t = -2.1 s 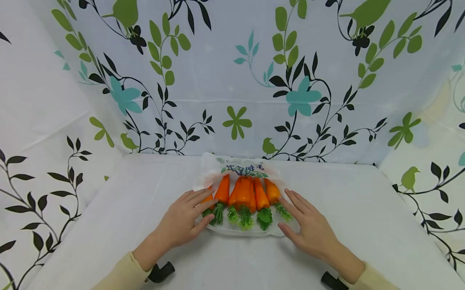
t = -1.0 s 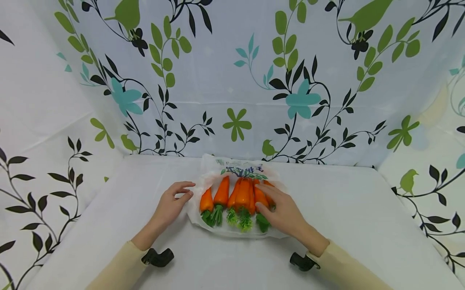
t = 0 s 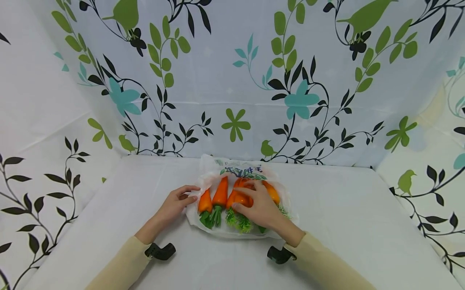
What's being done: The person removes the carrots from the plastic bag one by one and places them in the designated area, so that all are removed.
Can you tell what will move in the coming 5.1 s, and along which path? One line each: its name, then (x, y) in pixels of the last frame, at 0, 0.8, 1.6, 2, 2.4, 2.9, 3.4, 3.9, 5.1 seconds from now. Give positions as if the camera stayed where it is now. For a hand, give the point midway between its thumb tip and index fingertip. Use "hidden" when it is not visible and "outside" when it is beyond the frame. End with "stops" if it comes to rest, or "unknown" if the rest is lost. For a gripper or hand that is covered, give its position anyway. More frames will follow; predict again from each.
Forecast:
orange carrot with feathery leaves: (242, 196) (246, 196) (250, 197) (258, 197) (265, 200) (282, 205) (298, 199) (306, 193) (301, 190)
right hand: (230, 197) (234, 199) (243, 200) (252, 202) (263, 205) (280, 210) (296, 204) (302, 196) (294, 193)

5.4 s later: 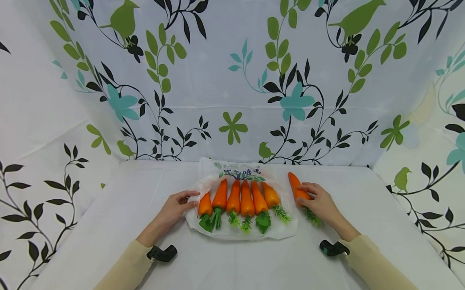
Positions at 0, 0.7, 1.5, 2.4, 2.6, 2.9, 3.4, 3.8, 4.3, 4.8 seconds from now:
yellow-orange carrot with feathery leaves: (270, 195) (270, 195) (270, 195) (271, 197) (271, 196) (271, 197) (273, 197) (274, 197) (278, 199) (291, 199)
right hand: (293, 193) (293, 188) (272, 191) (263, 198) (263, 200) (263, 199) (267, 196) (271, 197) (277, 199) (293, 200)

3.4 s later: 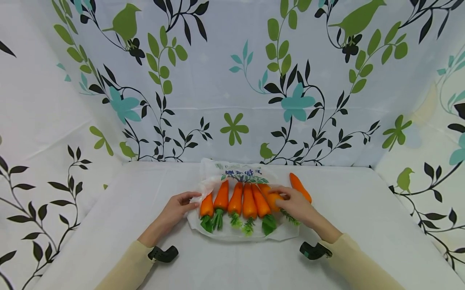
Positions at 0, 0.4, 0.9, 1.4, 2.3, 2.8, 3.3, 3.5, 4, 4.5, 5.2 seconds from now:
yellow-orange carrot with feathery leaves: (273, 198) (275, 198) (279, 200) (292, 200) (316, 191) (319, 193) (318, 194) (317, 194) stops
right hand: (269, 197) (272, 198) (279, 200) (294, 201) (318, 192) (319, 194) (316, 197) (314, 198) (312, 197) (312, 194) (298, 192)

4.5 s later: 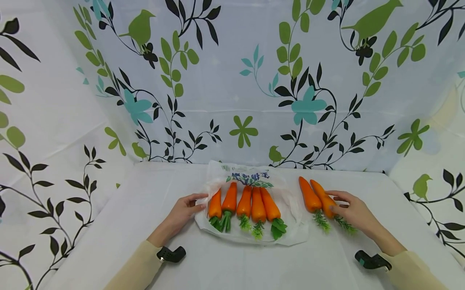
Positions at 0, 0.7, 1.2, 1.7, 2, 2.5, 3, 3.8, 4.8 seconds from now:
right hand: (322, 199) (308, 196) (289, 201) (273, 204) (268, 205) (263, 211) (263, 211) (267, 208) (277, 209)

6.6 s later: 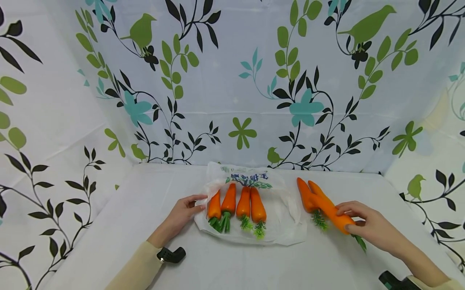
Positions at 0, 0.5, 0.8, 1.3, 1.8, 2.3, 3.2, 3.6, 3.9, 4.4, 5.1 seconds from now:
orange carrot with broad leaves: (334, 214) (345, 208) (347, 205) (342, 206) (338, 203) stops
right hand: (334, 218) (344, 211) (346, 208) (339, 208) (336, 209) (336, 208) (339, 201) (331, 197) (319, 200) (303, 204) (281, 208)

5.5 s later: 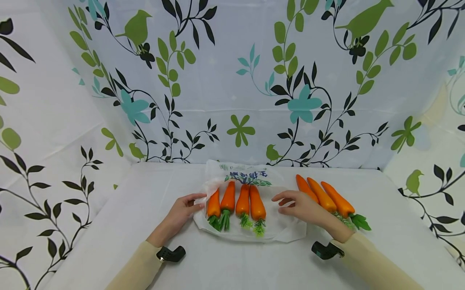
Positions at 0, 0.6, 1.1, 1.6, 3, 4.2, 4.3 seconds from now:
orange carrot with feathery leaves: (256, 204) (256, 204) (256, 204) (256, 204) (263, 204) (272, 205) (274, 205)
right hand: (272, 205) (263, 205) (257, 207) (253, 209) (258, 208) (270, 210) (272, 210)

